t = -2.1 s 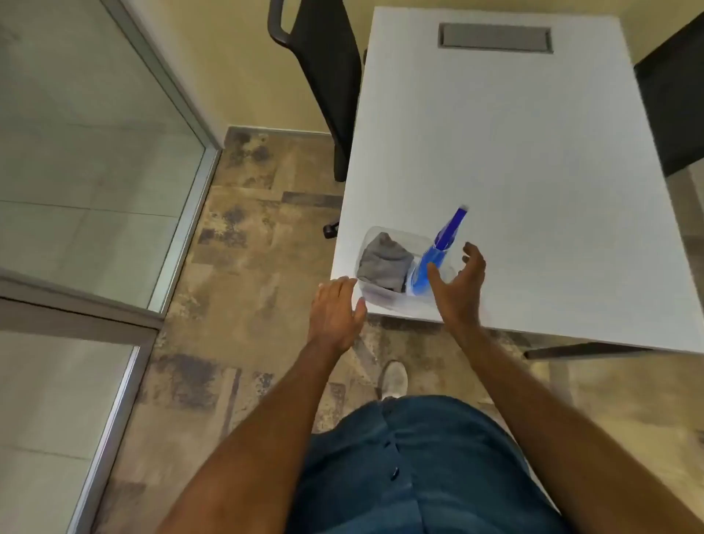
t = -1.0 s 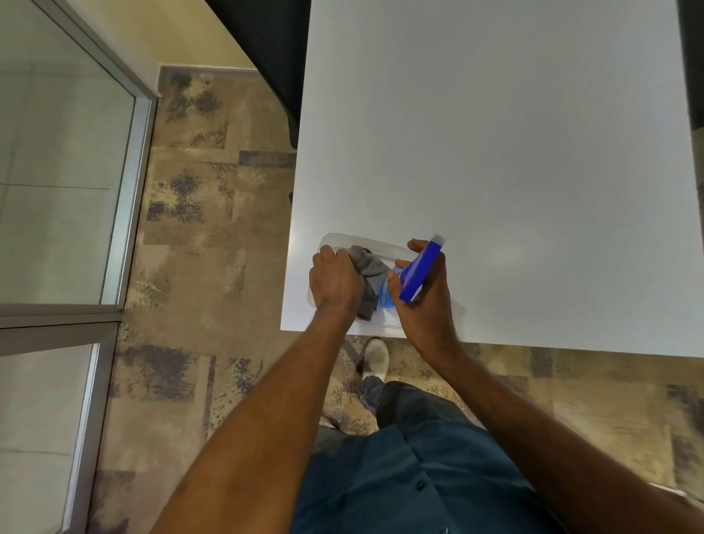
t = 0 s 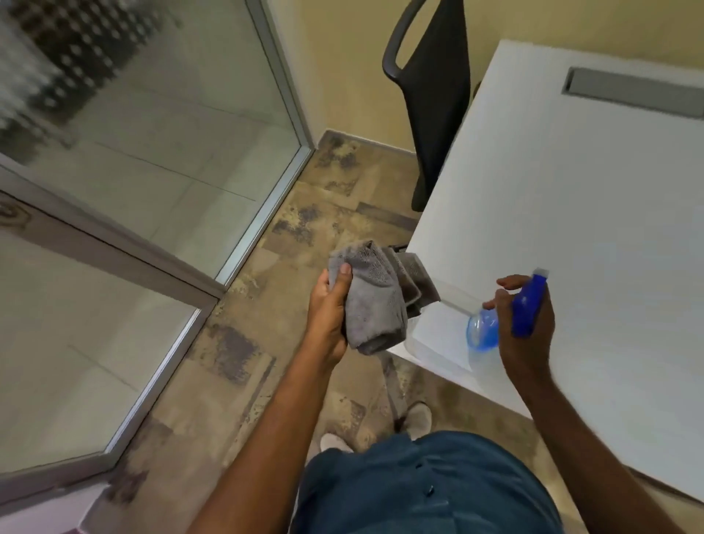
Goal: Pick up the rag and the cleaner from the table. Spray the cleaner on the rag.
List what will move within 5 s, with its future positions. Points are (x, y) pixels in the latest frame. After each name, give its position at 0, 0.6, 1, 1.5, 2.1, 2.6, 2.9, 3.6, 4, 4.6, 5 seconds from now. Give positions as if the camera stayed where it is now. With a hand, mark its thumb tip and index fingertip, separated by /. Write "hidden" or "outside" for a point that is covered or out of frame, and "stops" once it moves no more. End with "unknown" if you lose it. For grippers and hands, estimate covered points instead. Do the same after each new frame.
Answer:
gray microfiber rag: (380, 294) (249, 369) (168, 440) (103, 418) (104, 393) (62, 388) (61, 374) (139, 319) (152, 299) (149, 292) (145, 290)
blue spray cleaner bottle: (503, 320) (323, 378) (240, 418) (220, 396) (180, 446) outside (102, 517) (160, 451) (183, 427) (174, 428) (180, 428)
left hand: (347, 267)/(353, 263) (270, 288)/(293, 296) (227, 338)/(218, 364) outside/(158, 345) (41, 359)/(104, 331) outside/(76, 332) outside/(64, 325) (78, 290)/(131, 274) (89, 273)/(132, 261) (84, 272)/(125, 260) (78, 271)/(117, 257)
right hand: (500, 290)/(503, 286) (244, 364)/(264, 294) (204, 398)/(156, 395) (139, 325)/(172, 311) (79, 365)/(151, 338) outside/(67, 463) outside/(86, 463) (36, 405)/(136, 401) (76, 392)/(150, 387) (61, 399)/(147, 388) (74, 400)/(152, 393)

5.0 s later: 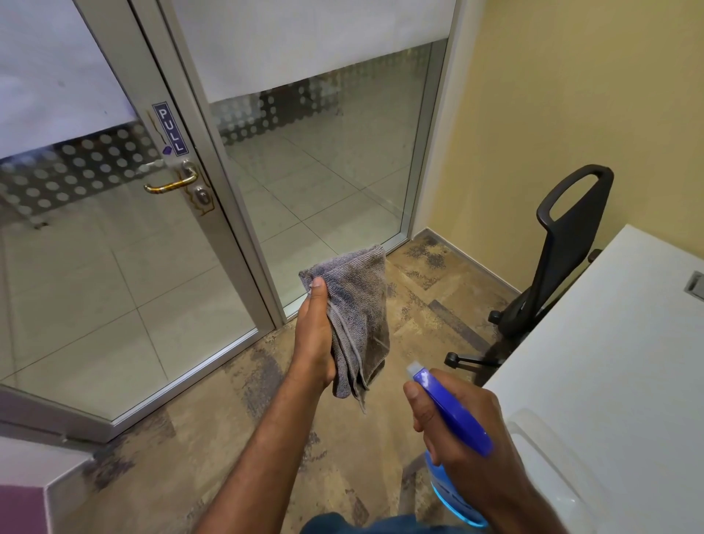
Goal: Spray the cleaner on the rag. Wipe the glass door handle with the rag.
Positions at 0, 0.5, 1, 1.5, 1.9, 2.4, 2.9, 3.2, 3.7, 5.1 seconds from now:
gray microfiber rag: (355, 315) (355, 313) (358, 310) (371, 308) (384, 310) (408, 310) (443, 344) (466, 356) (501, 380) (318, 301)
blue spray cleaner bottle: (455, 449) (460, 445) (466, 456) (488, 459) (519, 455) (557, 479) (655, 487) (633, 481) (609, 494) hidden
left hand: (321, 280)/(338, 280) (320, 279)/(337, 279) (324, 276)/(342, 276) (339, 273)/(355, 275) (352, 273)/(366, 276) (380, 274)/(393, 277) (419, 306)/(430, 311) (444, 317)/(457, 323) (480, 335)/(495, 343) (290, 259)/(309, 269)
right hand: (415, 390)/(409, 407) (434, 383)/(428, 407) (432, 397)/(421, 410) (455, 410)/(443, 418) (517, 411)/(483, 409) (539, 426)/(516, 432) (682, 438)/(682, 460) (652, 443)/(650, 455) (612, 463)/(627, 477) (347, 297)/(361, 277)

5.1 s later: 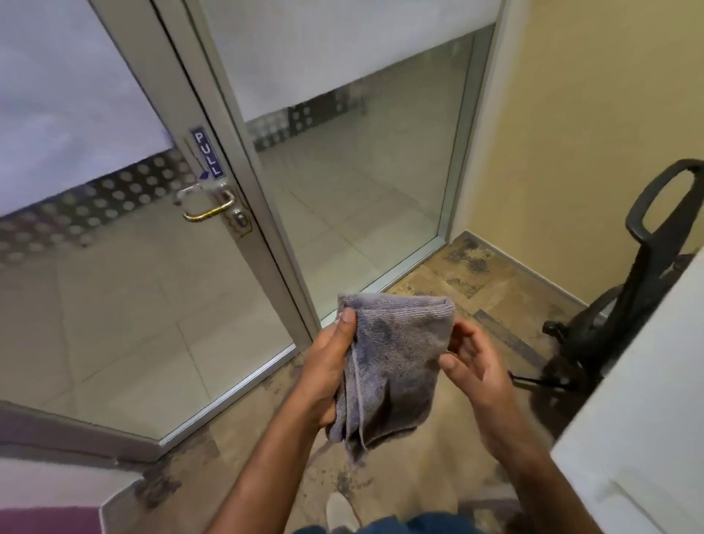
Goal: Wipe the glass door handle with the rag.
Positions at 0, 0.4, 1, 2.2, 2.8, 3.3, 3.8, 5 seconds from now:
gray microfiber rag: (393, 366) (250, 336) (232, 214) (224, 164) (215, 139) (226, 159) (221, 130) (226, 145)
left hand: (357, 315)/(377, 323) (225, 306)/(234, 301) (184, 199)/(206, 210) (132, 130)/(107, 97) stops
right hand: (432, 364)/(439, 328) (238, 319)/(254, 305) (219, 213)/(232, 217) (219, 183)/(196, 170) (215, 155)/(192, 141) (222, 177)/(195, 177) (221, 151)/(192, 136) (225, 165)/(197, 153)

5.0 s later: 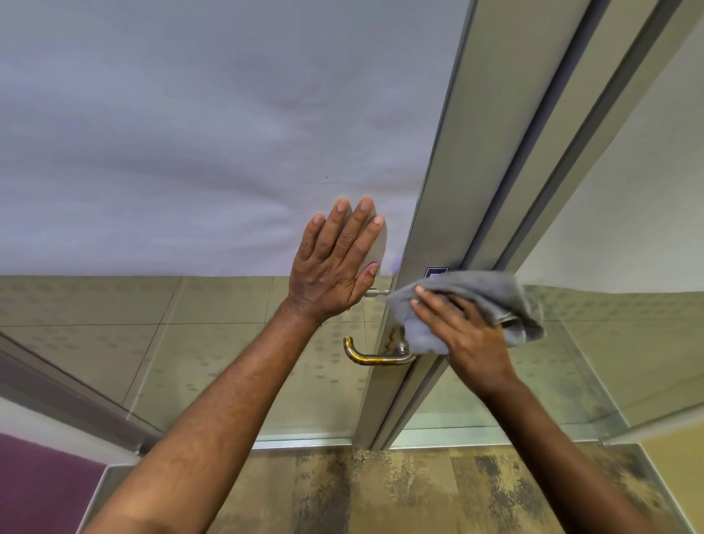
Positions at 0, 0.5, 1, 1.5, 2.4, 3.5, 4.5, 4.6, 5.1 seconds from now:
gray microfiber rag: (464, 308) (436, 346) (398, 375) (399, 362) (376, 371) (369, 363) (372, 364) stops
right hand: (444, 327)/(420, 297) (429, 367)/(403, 329) (388, 405)/(395, 358) (405, 381)/(407, 341) (372, 405)/(393, 349) (345, 377)/(352, 343) (342, 368)/(346, 342) (341, 361)/(347, 341) (353, 385)/(352, 342)

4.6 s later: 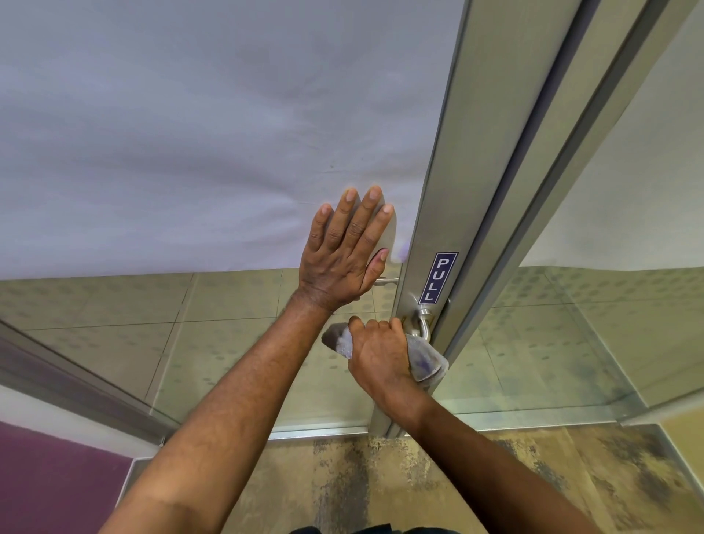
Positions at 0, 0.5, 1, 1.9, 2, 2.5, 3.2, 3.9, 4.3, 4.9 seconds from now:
gray microfiber rag: (385, 352) (387, 353) (430, 347) (430, 355) (427, 381) (425, 335) (428, 333) (432, 341) (424, 367) (420, 363)
right hand: (354, 349)/(359, 330) (367, 373)/(364, 330) (423, 369)/(416, 326) (429, 344)/(431, 324) (435, 341)/(430, 336) (427, 352)/(428, 321) (418, 348)/(443, 313) (422, 342)/(433, 340) (421, 357)/(432, 358) (420, 351)/(426, 354)

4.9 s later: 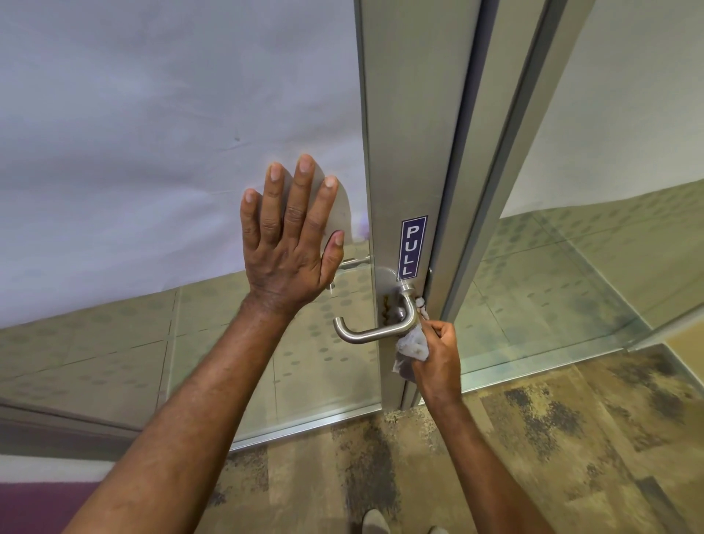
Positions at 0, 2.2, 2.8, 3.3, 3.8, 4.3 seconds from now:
gray microfiber rag: (411, 344) hidden (395, 356) (384, 378) (409, 365) (418, 322)

